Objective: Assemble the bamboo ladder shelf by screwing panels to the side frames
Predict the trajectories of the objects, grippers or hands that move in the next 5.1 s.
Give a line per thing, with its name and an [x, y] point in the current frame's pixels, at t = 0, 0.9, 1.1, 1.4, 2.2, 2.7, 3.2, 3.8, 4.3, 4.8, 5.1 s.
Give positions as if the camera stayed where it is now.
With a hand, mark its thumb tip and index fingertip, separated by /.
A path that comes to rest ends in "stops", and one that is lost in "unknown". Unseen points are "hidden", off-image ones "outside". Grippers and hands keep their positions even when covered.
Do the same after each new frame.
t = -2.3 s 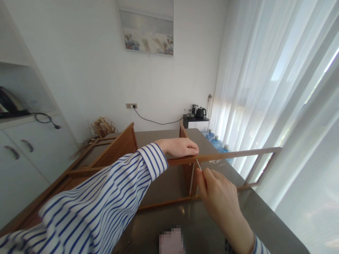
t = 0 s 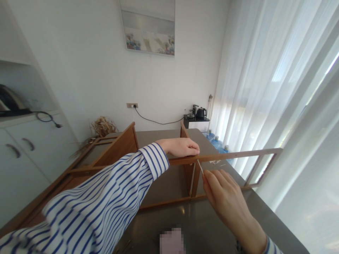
red-handled screwdriver: [203, 174] [203, 170] [203, 170] [202, 170] [203, 173] [202, 174] [203, 174] [201, 172] [205, 188] [208, 195] [206, 193]
left hand: [200, 154]/[197, 158] [199, 154]/[197, 158] [199, 154]/[196, 158] [199, 154]/[197, 158] [199, 154]/[197, 158] [199, 153]/[197, 158] [199, 153]/[197, 158] [199, 153]/[197, 156] [201, 153]/[198, 157] [207, 163]/[198, 159] [207, 164]/[196, 161]
right hand: [207, 181]/[203, 180] [210, 177]/[208, 182] [211, 177]/[209, 181] [210, 176]/[207, 180] [205, 177]/[213, 177] [204, 177]/[215, 180] [204, 177]/[214, 180] [203, 177]/[210, 184] [208, 190]/[207, 195] [207, 196]/[207, 201] [208, 197]/[205, 198]

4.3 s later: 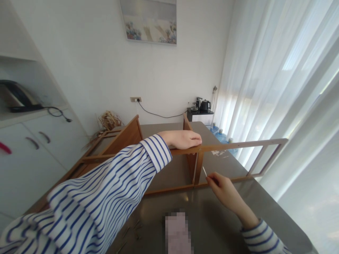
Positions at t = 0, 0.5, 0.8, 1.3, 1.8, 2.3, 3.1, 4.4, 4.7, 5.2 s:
red-handled screwdriver: [207, 177] [210, 184] [208, 182] [201, 189] [201, 186] [201, 185] [208, 193] [200, 192] stops
left hand: [204, 144]/[200, 148] [210, 154]/[200, 150] [210, 154]/[199, 152] [192, 178]/[191, 175] [196, 189]/[191, 188] [196, 187]/[194, 188] [194, 185]/[192, 186] [194, 183]/[194, 185] stops
right hand: [210, 179]/[209, 184] [209, 185]/[209, 190] [210, 185]/[208, 187] [205, 190]/[202, 191] [204, 188]/[200, 189] [204, 187]/[201, 189] [210, 196]/[208, 197] [201, 195]/[202, 201] [200, 194]/[200, 201] [199, 192]/[199, 199]

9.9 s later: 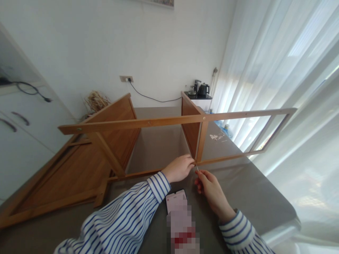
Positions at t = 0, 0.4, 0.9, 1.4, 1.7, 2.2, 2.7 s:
right hand: [198, 172]/[196, 175] [199, 182]/[201, 183] [201, 176]/[199, 180] [202, 181]/[202, 178] [203, 181]/[201, 185] [204, 181]/[201, 184] [201, 178]/[200, 183]

